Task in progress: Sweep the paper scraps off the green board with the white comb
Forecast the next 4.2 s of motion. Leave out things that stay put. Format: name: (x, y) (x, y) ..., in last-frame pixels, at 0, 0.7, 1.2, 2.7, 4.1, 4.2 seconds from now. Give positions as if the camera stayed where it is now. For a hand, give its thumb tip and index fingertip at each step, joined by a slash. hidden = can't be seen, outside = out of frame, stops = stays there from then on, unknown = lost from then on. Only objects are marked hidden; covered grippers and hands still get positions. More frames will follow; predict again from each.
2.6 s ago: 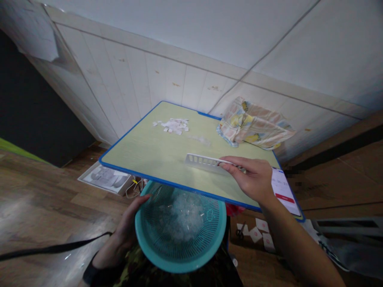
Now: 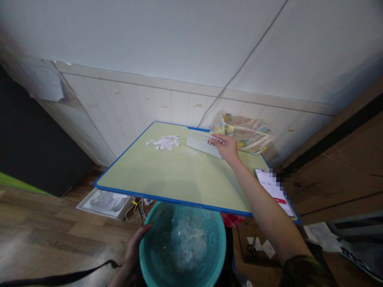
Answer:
white slotted plastic comb: (205, 143) (200, 143) (198, 141) (194, 150) (189, 154) (189, 154)
right hand: (210, 140)/(208, 137) (206, 140)/(204, 137) (203, 142)/(203, 142) (199, 149)/(199, 148) (195, 154)/(196, 153) (195, 153)/(196, 153)

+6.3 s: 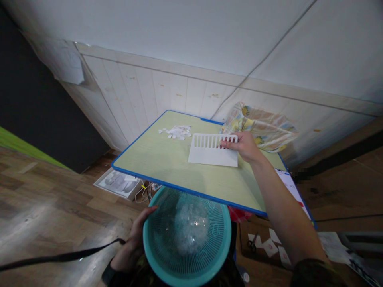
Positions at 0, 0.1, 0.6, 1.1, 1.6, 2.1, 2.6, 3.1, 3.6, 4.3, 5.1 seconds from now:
white slotted plastic comb: (214, 149) (213, 148) (215, 146) (216, 147) (227, 165) (222, 176) (226, 172) (225, 174) (221, 180) (217, 181) (203, 159)
teal plastic basket: hidden (187, 233) (187, 233) (187, 233) (182, 230) (182, 226) (183, 226) (183, 227) (183, 227) (183, 228) (179, 223)
right hand: (221, 144)/(222, 145) (220, 144)/(222, 145) (221, 143)/(223, 144) (224, 145)/(225, 145) (236, 169)/(235, 166) (233, 179)/(231, 176) (236, 176)/(234, 173) (235, 178)/(233, 176) (232, 184)/(230, 182) (228, 186)/(226, 184) (211, 164)/(210, 161)

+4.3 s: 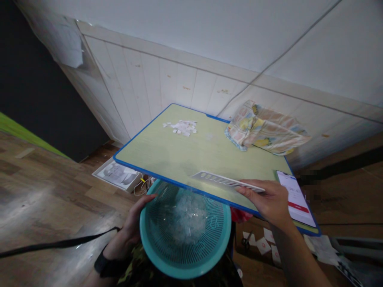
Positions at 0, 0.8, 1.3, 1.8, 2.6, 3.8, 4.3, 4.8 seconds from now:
white slotted plastic comb: (226, 182) (211, 158) (215, 177) (217, 185) (238, 152) (221, 169) (221, 177) (235, 193)
right hand: (237, 188)/(236, 186) (219, 163)/(217, 160) (225, 181)/(223, 179) (228, 187)/(227, 186) (248, 156)/(248, 153) (232, 172)/(230, 169) (230, 182)/(228, 179) (248, 197)/(244, 195)

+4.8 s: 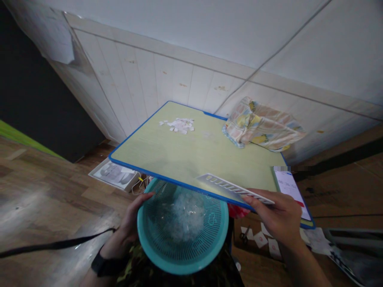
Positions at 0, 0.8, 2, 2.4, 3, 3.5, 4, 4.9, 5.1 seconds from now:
white slotted plastic comb: (232, 190) (222, 184) (218, 186) (218, 181) (224, 176) (220, 182) (228, 176) (244, 144) (239, 140)
teal plastic basket: (182, 223) (182, 222) (181, 220) (184, 227) (178, 200) (181, 198) (182, 195) (176, 198) (177, 198)
right hand: (245, 194)/(241, 192) (233, 188)/(230, 187) (230, 189)/(228, 187) (229, 185)/(227, 183) (233, 182)/(230, 179) (232, 191)/(230, 187) (238, 182)/(239, 178) (253, 145)/(252, 143) (248, 143)/(246, 140)

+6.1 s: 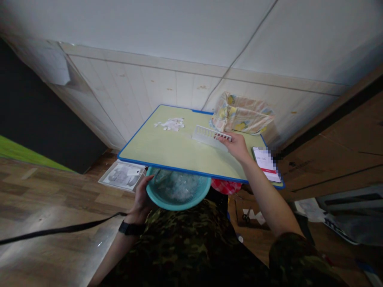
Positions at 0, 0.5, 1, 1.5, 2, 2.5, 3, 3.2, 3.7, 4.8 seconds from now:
white slotted plastic comb: (212, 137) (206, 142) (207, 149) (208, 151) (214, 156) (208, 155) (205, 162) (204, 164) (210, 146) (199, 150)
teal plastic basket: (178, 183) (178, 184) (179, 185) (180, 190) stops
right hand: (219, 137)/(217, 134) (214, 144)/(212, 141) (216, 151)/(214, 149) (216, 155)/(215, 153) (222, 159)/(220, 157) (216, 158)/(213, 156) (214, 163)/(211, 162) (214, 164)/(211, 163) (217, 150)/(216, 147) (207, 152)/(206, 151)

